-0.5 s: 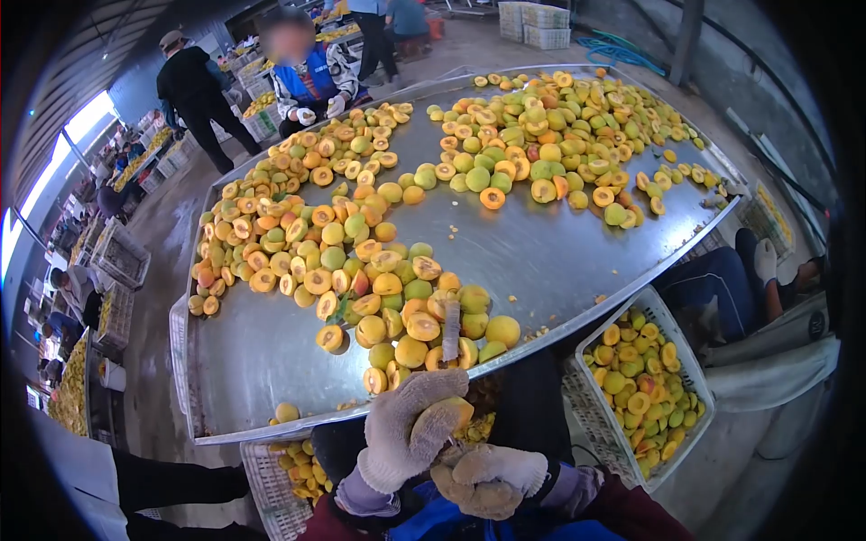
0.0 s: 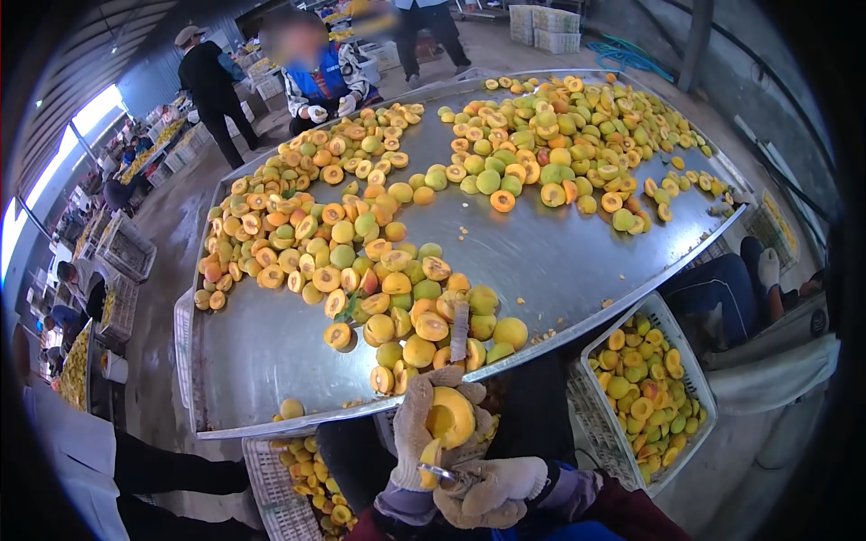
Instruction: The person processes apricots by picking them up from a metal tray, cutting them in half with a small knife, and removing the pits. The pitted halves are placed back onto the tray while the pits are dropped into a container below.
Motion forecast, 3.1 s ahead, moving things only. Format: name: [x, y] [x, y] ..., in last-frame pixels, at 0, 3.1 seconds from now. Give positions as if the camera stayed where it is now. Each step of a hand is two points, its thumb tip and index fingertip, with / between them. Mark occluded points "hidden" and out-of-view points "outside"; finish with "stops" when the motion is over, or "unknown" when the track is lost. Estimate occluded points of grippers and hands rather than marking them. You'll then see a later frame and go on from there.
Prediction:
left hand: [412, 385]/[451, 380] [327, 396]/[320, 390]
right hand: [469, 502]/[469, 513] [496, 346]/[501, 351]

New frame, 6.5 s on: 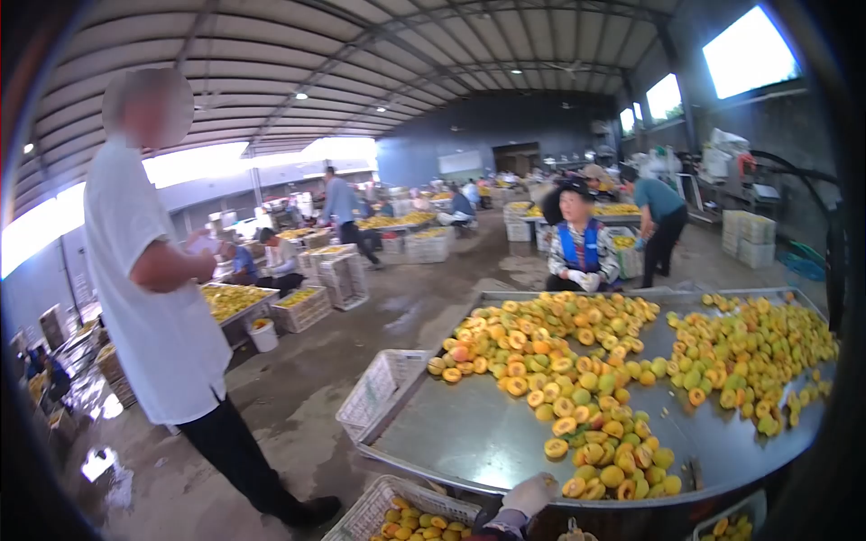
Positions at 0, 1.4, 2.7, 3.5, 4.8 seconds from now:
small metal pitting knife: [572, 527] [606, 526] [592, 506] [608, 513] [616, 508]
yellow apricot half: hidden hidden [577, 490] [612, 492] hidden
left hand: [556, 484]/[550, 480] [558, 483]/[549, 482] [560, 462]/[582, 470] [608, 474]/[614, 478] [580, 493]/[570, 480]
right hand: outside outside/[600, 537] [587, 520]/[597, 507] [600, 520]/[585, 537] [617, 522]/[610, 526]

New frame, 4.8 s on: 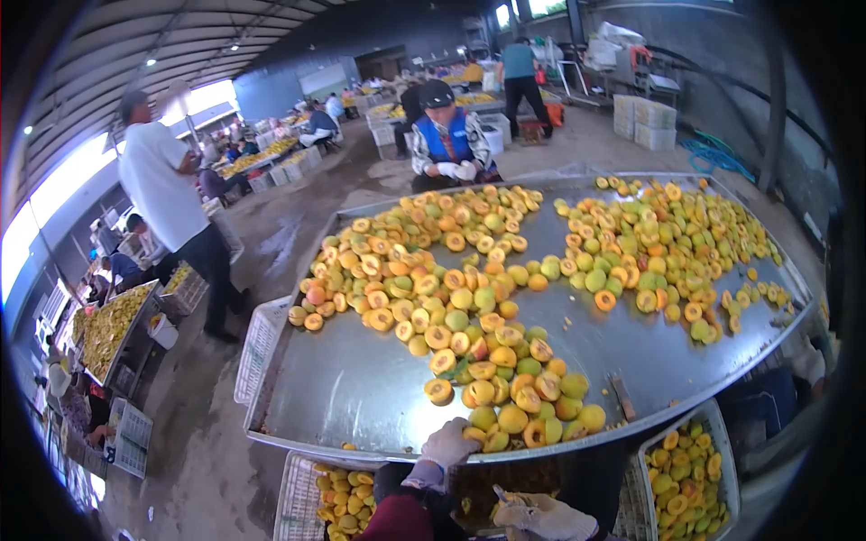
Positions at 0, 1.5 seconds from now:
yellow apricot half: [474, 437] [494, 488]
left hand: [479, 443]/[465, 426] [474, 465]/[502, 461]
right hand: [506, 517]/[502, 516] [478, 524]/[485, 521]

